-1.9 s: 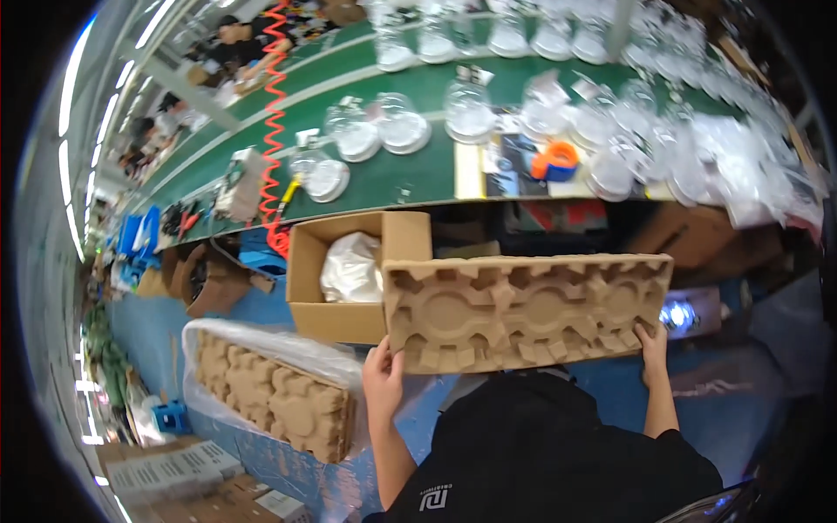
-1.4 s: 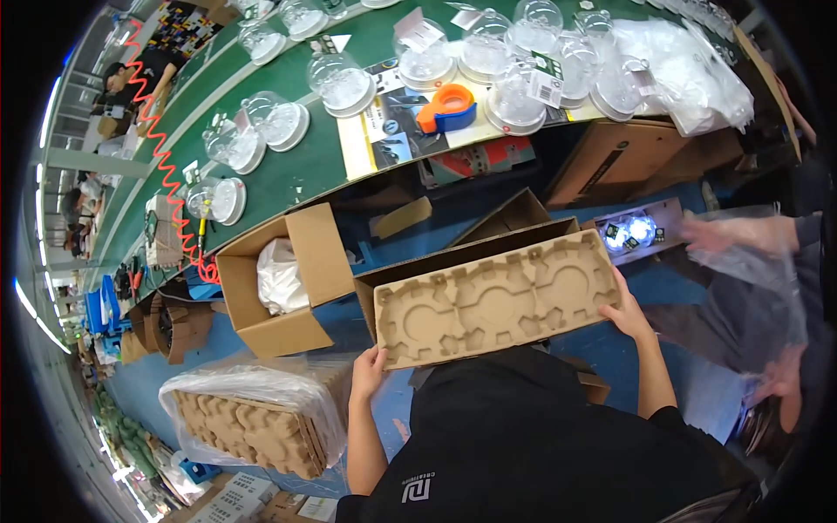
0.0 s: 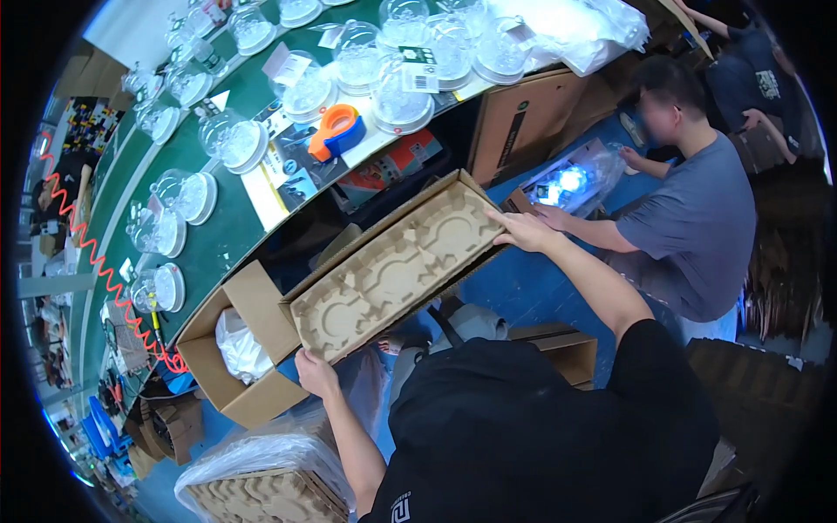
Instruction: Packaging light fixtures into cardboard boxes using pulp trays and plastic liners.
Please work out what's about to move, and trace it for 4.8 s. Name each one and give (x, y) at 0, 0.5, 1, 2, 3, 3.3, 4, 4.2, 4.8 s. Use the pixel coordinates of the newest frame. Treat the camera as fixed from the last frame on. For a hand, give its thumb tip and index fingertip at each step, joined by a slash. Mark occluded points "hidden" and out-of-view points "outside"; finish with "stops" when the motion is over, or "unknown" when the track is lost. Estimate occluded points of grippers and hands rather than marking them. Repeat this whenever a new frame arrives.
brown molded pulp tray: (399, 273) (397, 270) (390, 271) (430, 283) (418, 279) (422, 276) (417, 284) (431, 279) (397, 265)
left hand: (307, 350)/(305, 350) (329, 343)/(310, 342) (334, 346)/(322, 342) (404, 318)/(367, 307) (402, 301)/(370, 287) (399, 297)/(374, 283) (364, 295)/(351, 284) (372, 270)/(362, 264) (285, 315)/(284, 313)
right hand: (496, 241)/(485, 209) (497, 256)/(502, 242) (493, 257)/(503, 243) (458, 277)/(480, 244) (438, 269)/(452, 245) (442, 263)/(454, 248) (460, 266)/(465, 242) (471, 247)/(474, 235) (495, 223)/(496, 204)

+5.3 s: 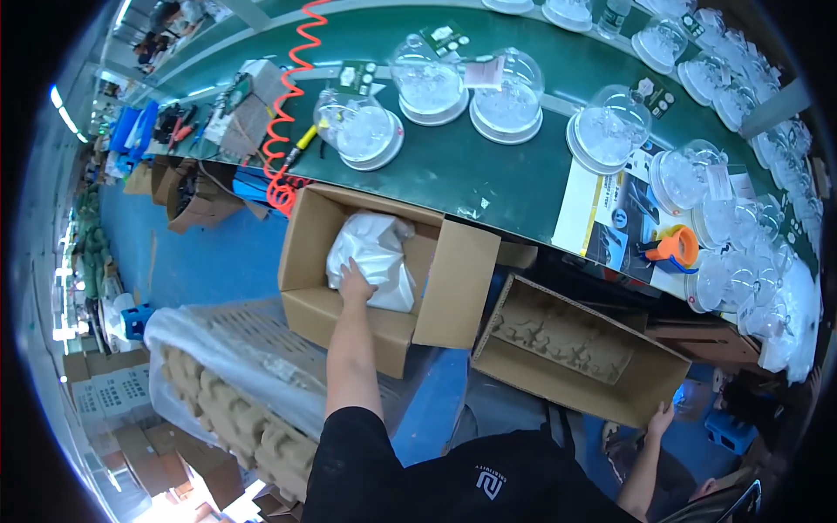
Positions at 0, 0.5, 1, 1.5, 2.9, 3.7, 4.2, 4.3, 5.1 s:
clear plastic liner: (366, 261) (377, 260) (374, 260) (357, 240) (537, 425) (608, 368) (606, 340) (618, 340) (610, 348)
left hand: (377, 288)/(349, 256) (365, 283)/(357, 277) (358, 282)/(354, 280) (314, 228)/(309, 236) (557, 473)/(596, 419) (534, 356)/(536, 348) (472, 308)/(472, 308) (450, 294)/(448, 294) (462, 277)/(468, 271)
right hand: (663, 402)/(670, 396) (666, 404)/(676, 398) (660, 421)/(671, 415) (679, 397)/(686, 391) (548, 405)/(541, 401) (701, 381)/(717, 381) (683, 385)/(700, 370) (699, 375)/(717, 364) (723, 359)/(723, 360)

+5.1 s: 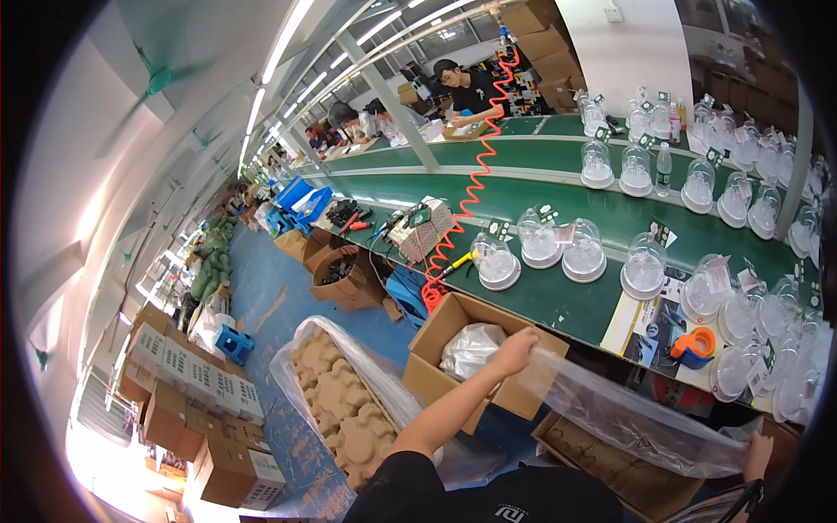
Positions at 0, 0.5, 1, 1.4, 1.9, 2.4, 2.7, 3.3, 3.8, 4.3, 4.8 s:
clear plastic liner: (630, 416) (632, 409) (626, 447) (625, 456) (602, 466) (580, 484) (592, 476) (601, 474) (605, 450) stops
clear dome lamp with white base: (583, 251) (583, 251) (583, 251) (583, 251) (583, 251) (583, 251) (583, 251) (583, 251) (583, 251) (574, 272) (578, 291)
left hand: (532, 345)/(537, 342) (522, 374)/(519, 372) (506, 421)/(508, 411) (559, 423)/(575, 404) (555, 444)/(576, 410) (554, 430)/(558, 418) (568, 432)/(571, 425) (603, 422)/(604, 421) (571, 231)/(579, 217) (571, 253)/(570, 245) (569, 261)/(572, 255)
right hand: (754, 446)/(755, 447) (720, 490)/(728, 466) outside/(685, 518) (666, 509)/(689, 480) (630, 493)/(659, 467) (628, 499)/(643, 496) (634, 482)/(649, 478) (642, 472)/(650, 467) (636, 490)/(641, 483) (627, 450)/(633, 439) (582, 271)/(583, 253)

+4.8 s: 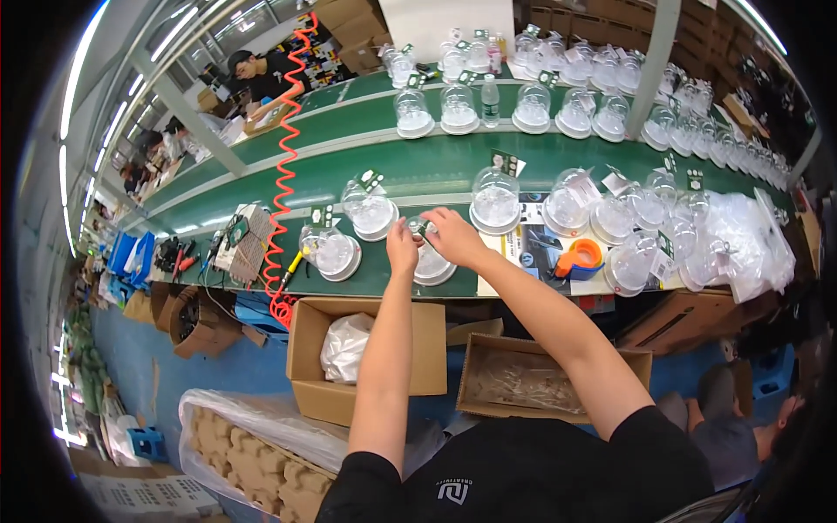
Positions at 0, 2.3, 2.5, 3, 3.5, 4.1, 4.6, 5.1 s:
clear dome lamp with white base: (429, 252) (536, 363) (545, 365) (513, 372) (498, 371) (488, 365) stops
left hand: (407, 226)/(408, 218) (497, 372)/(507, 375) (489, 390)/(489, 391) (480, 406)/(481, 393) (473, 403)/(476, 390) (494, 406)/(501, 403) (491, 392)/(492, 394) (484, 383)/(485, 378)
right hand: (428, 233)/(423, 214) (578, 362)/(574, 347) (577, 373)/(573, 359) (543, 378)/(541, 365) (523, 377)/(520, 366) (503, 381)/(498, 377) (491, 382)/(499, 363) (501, 384)/(508, 381)

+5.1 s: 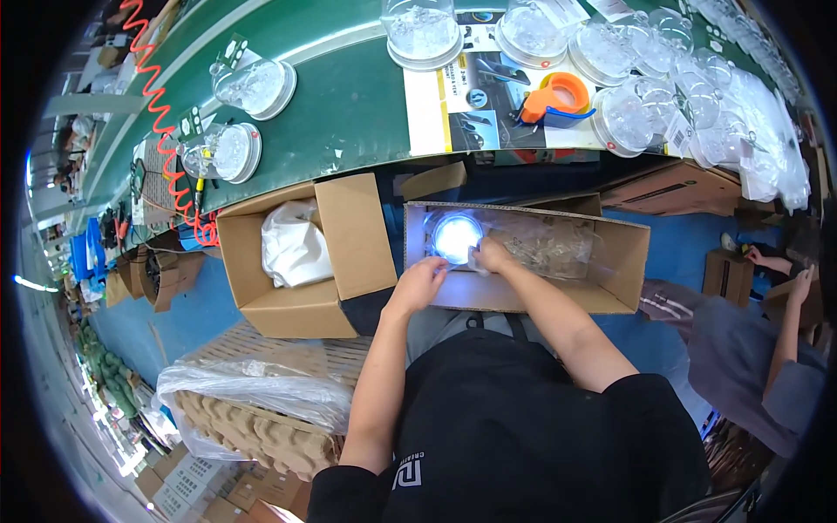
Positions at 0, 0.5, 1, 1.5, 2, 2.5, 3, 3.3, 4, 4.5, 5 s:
clear dome lamp with white base: (633, 116) (633, 116) (633, 116) (640, 121) (628, 193) (598, 222) (571, 228) (564, 229) (554, 253) (531, 267) (516, 263)
left hand: (445, 268)/(446, 261) (460, 259)/(463, 260) (450, 253)/(441, 242) (501, 247)/(496, 233) (584, 230)/(583, 206) (552, 267)/(536, 224) (529, 254)/(517, 225) (523, 247)/(514, 223) (509, 291)/(499, 289) (492, 278)/(495, 254) (487, 295)/(484, 285)
right hand: (472, 255)/(479, 249) (465, 287)/(463, 271) (684, 105)/(693, 94) (670, 116)/(678, 107) (717, 218)/(727, 200) (668, 299)/(696, 241) (659, 278)/(669, 236) (633, 285)/(642, 241) (572, 263)/(573, 250) (559, 267)/(562, 254) (549, 253)/(554, 241)

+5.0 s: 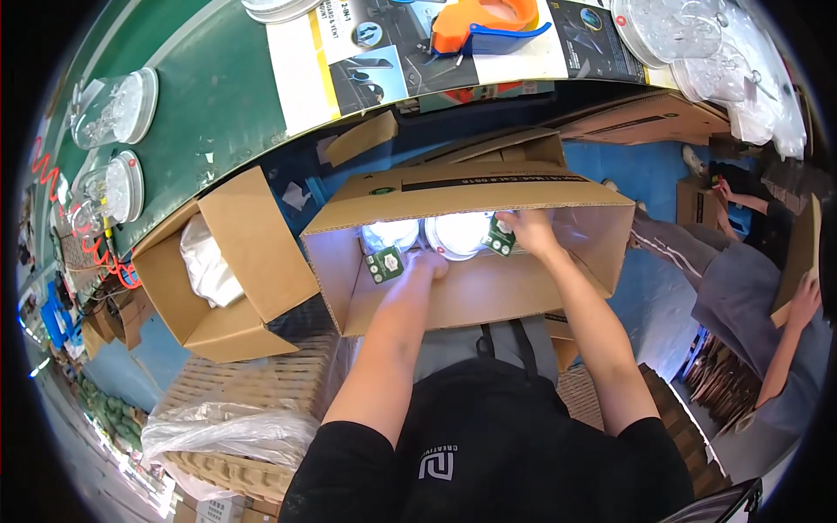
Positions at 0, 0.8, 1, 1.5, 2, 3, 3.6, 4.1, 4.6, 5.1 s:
clear dome lamp with white base: (460, 231) (460, 207) (451, 200) (446, 236) stops
clear dome lamp with white base: (118, 110) (118, 110) (118, 110) (118, 110) (113, 123) (279, 97) (260, 92) (254, 70) (414, 159) (481, 201)
left hand: (435, 267)/(430, 254) (460, 264)/(451, 253) (461, 267)/(448, 254) (259, 245)/(260, 233) (77, 125)/(64, 124) (206, 75)/(193, 54) (184, 94)/(170, 51) (257, 198)/(243, 181) (306, 288)/(294, 244) (356, 242)/(404, 228)
right hand: (499, 215)/(504, 199) (474, 224)/(468, 215) (467, 213)/(457, 203) (477, 192)/(471, 162) (500, 249)/(501, 229) (204, 100)/(206, 46) (208, 90)/(221, 54) (227, 58)/(214, 36) (605, 197)/(597, 178) (602, 359)/(640, 317)

